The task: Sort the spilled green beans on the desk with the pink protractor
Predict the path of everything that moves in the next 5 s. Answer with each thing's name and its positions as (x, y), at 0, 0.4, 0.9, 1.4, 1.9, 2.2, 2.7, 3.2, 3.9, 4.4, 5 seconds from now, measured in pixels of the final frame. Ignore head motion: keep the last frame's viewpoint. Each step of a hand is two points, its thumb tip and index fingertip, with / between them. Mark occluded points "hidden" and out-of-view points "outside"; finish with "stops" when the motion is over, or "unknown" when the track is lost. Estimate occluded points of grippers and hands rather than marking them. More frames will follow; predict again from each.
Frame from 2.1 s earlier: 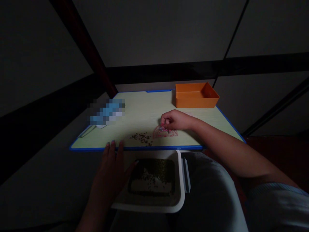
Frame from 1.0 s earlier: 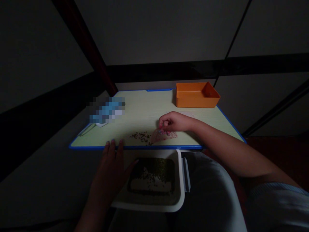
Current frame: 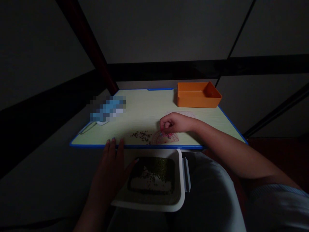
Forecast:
right hand: (164, 134)/(164, 133) (163, 134)/(163, 133) (163, 131)/(163, 131) (161, 132)/(161, 131) (163, 133)/(162, 133) (163, 133)/(163, 133) (162, 132)/(162, 132) (162, 135)/(162, 133) (160, 134)/(160, 133) (158, 135)/(159, 134) (160, 131)/(159, 131)

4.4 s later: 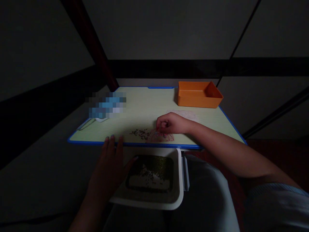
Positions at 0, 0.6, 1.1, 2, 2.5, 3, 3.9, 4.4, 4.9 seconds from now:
pink translucent protractor: (160, 136) (160, 133) (161, 131) (158, 134) (160, 131) (165, 123) (167, 125) (166, 125) (165, 130)
right hand: (158, 133)/(159, 132) (160, 129)/(159, 129) (160, 127)/(159, 127) (156, 131)/(155, 130) (160, 127)/(160, 127) (165, 118)/(167, 118) (166, 120)/(168, 120) (165, 121)/(167, 120) (165, 126)/(165, 126)

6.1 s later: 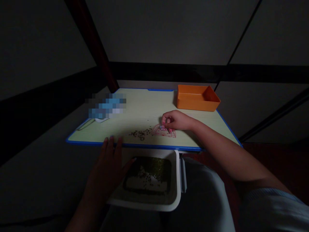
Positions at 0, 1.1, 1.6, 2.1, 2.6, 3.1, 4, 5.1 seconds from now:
pink translucent protractor: (164, 131) (162, 126) (168, 119) (161, 122) (169, 113) (162, 110) (152, 123) (160, 122)
right hand: (163, 128)/(163, 127) (163, 122)/(163, 122) (170, 116)/(171, 115) (162, 117)/(163, 117) (171, 107)/(173, 108) (167, 110)/(164, 110) (157, 127)/(148, 126) (164, 122)/(160, 122)

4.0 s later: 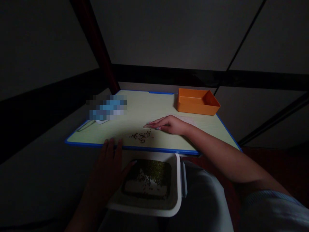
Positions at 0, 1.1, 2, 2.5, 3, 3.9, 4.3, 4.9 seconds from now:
pink translucent protractor: (154, 125) (161, 124) (164, 127) (164, 132) (166, 138) (167, 139) (166, 136) (167, 135)
right hand: (158, 130)/(149, 128) (165, 124)/(161, 125) (166, 126)/(161, 124) (165, 132)/(162, 127) (164, 139)/(165, 132) (163, 142)/(159, 136) (164, 136)/(161, 131) (165, 135)/(162, 130)

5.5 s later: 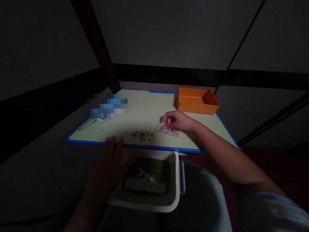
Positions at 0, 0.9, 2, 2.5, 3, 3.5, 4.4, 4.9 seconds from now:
pink translucent protractor: (167, 130) (165, 132) (163, 134) (161, 137) (161, 139) (161, 140) (161, 140) (157, 137)
right hand: (165, 129)/(164, 124) (162, 131)/(161, 126) (161, 134)/(157, 129) (159, 136)/(157, 132) (157, 139)/(154, 134) (158, 141)/(155, 136) (158, 139)/(155, 135) (154, 136)/(149, 132)

